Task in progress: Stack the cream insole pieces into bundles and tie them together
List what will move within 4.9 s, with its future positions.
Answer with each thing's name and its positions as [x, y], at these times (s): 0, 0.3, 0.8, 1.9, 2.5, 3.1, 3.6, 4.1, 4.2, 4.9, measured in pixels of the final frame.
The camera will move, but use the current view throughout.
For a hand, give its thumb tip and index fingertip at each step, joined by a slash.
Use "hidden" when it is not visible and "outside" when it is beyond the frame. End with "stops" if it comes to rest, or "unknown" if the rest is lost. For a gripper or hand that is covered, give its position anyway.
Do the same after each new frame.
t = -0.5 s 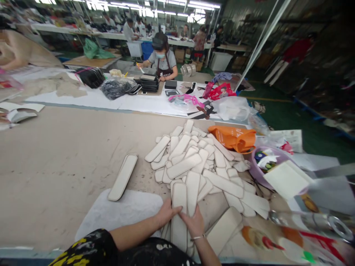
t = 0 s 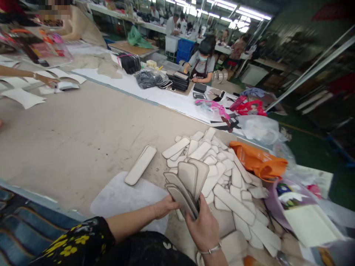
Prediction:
bundle of cream insoles: [186, 189] [163, 191] [160, 197] [164, 197] [163, 196] [175, 206] [178, 210] stops
left hand: [181, 206]/[189, 198] [163, 199]/[170, 193] [154, 192]/[164, 195] [158, 177]/[159, 178] [157, 177]/[161, 177] [163, 184]/[162, 186] [166, 186]/[164, 188] [165, 184]/[164, 187] stops
right hand: [191, 211]/[198, 193] [176, 208]/[175, 188] [172, 199]/[169, 192] [174, 214]/[176, 198] [174, 210]/[174, 196] [188, 229]/[197, 214] [195, 240]/[201, 224] [197, 234]/[197, 220] [197, 232]/[198, 222] [206, 242]/[204, 244]

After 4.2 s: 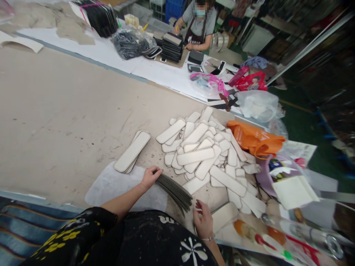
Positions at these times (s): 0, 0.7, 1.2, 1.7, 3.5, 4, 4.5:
bundle of cream insoles: [175, 191] [175, 192] [175, 192] [175, 189] [132, 152] [132, 151] [131, 149]
small stack of cream insoles: [132, 151] [132, 151] [132, 151] [132, 151] [131, 159] [134, 156] [137, 153]
right hand: [195, 210]/[196, 201] [203, 217]/[202, 218] [192, 205]/[191, 207] [192, 208]/[201, 195] [127, 148]/[136, 150] [134, 144]/[137, 146] [127, 146]/[141, 142]

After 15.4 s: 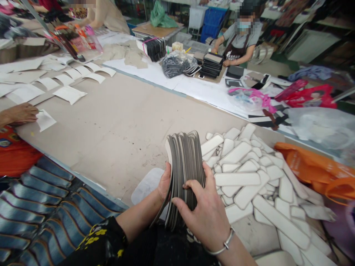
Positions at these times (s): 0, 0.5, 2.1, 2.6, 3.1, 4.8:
bundle of cream insoles: [184, 177] [183, 178] hidden hidden [174, 165] [173, 175]
single cream insole: [237, 179] [237, 179] [240, 180] [246, 191] [248, 195] [174, 173]
right hand: [179, 198]/[185, 188] [189, 196]/[189, 176] [240, 183]/[240, 184] [251, 192]/[250, 195] [253, 199]/[250, 197] unknown

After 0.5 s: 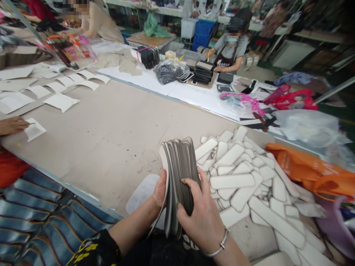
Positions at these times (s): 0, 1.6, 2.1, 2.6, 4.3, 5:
bundle of cream insoles: [179, 183] hidden hidden [170, 170] [170, 180] [168, 152]
single cream insole: [233, 181] [237, 183] [242, 193] [244, 197] [170, 179] [169, 151]
right hand: [185, 203]/[184, 181] [237, 185]/[237, 187] [247, 194]/[247, 197] [250, 201]/[247, 199] unknown

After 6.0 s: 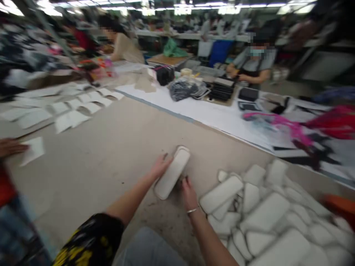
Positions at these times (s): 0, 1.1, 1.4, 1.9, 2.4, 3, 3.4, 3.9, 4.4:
loose bunch of cream insoles: hidden [225, 198] [251, 212] [279, 252] outside outside outside outside outside
left hand: [174, 160]/[169, 157] [232, 209]/[221, 196] [262, 229]/[251, 213] [273, 236]/[259, 208] [275, 254]/[267, 236] outside outside outside outside
right hand: [183, 181]/[184, 176] outside outside outside outside outside outside outside unknown

